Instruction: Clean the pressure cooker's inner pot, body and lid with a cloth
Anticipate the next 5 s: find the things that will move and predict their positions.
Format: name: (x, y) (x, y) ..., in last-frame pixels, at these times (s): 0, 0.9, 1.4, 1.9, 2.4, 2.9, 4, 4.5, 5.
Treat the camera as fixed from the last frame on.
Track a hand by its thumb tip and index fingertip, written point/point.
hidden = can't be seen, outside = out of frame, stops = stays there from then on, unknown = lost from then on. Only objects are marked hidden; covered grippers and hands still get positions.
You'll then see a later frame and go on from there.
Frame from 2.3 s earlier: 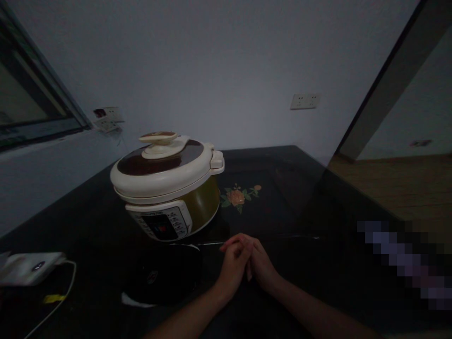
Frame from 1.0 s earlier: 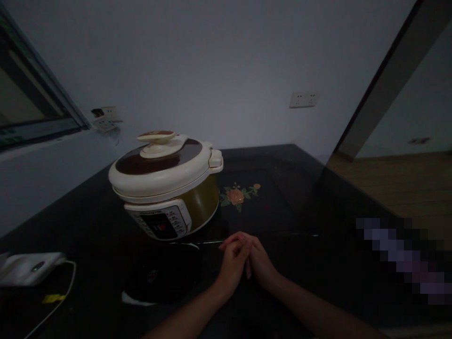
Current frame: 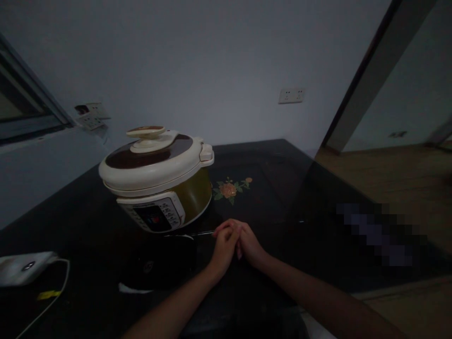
cream and gold pressure cooker: (160, 191) (160, 191) (165, 193) (168, 197) stops
cream and brown hinged cooker lid: (151, 156) (151, 156) (153, 159) (158, 163) (153, 160) (154, 159) (161, 157) stops
left hand: (240, 225)/(238, 245) (80, 168)/(94, 166) (86, 166)/(105, 166) (107, 161)/(124, 161) (111, 157)/(126, 158) (104, 158)/(127, 160) (105, 161)/(128, 159) (114, 161)/(133, 159) (114, 160)/(135, 159)
right hand: (228, 221)/(216, 232) (227, 172)/(222, 174) (214, 156)/(217, 152) unknown

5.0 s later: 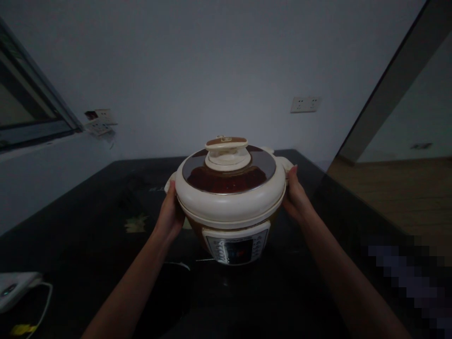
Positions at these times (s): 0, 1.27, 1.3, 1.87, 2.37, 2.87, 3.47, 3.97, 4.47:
cream and gold pressure cooker: (232, 220) (230, 214) stops
black cloth with white edge: (157, 301) (157, 301) (157, 301) (157, 301) (157, 301) (157, 301) (154, 298) (190, 313) (265, 305)
left hand: (175, 177)/(189, 175) (179, 174)/(192, 172) (179, 174)/(191, 172) (179, 175)/(193, 174) (161, 206)/(168, 196) (124, 275)/(132, 263) (126, 286)/(131, 279) (159, 287)/(158, 276) (231, 289)/(239, 285)
right hand: (291, 164)/(271, 164) (289, 165)/(269, 165) (289, 166)/(269, 165) (286, 167)/(268, 165) (291, 189)/(278, 184) (223, 310)/(216, 303) (188, 289)/(187, 276) (228, 300)/(230, 284) (295, 281)/(289, 265)

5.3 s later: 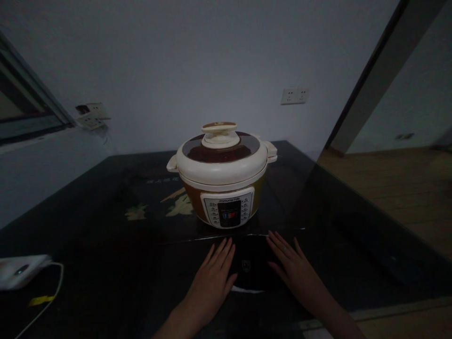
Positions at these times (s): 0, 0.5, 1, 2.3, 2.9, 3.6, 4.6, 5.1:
left hand: (233, 276)/(237, 248) (233, 277)/(240, 249) (200, 240)/(213, 228) (177, 166)/(178, 156) (176, 167)/(181, 158) (175, 164)/(181, 157) (180, 164)/(182, 155) (180, 165)/(181, 156)
right hand: (270, 261)/(264, 239) (270, 260)/(264, 239) (281, 245)/(272, 229) (200, 134)/(209, 131) (200, 132)/(208, 131) stops

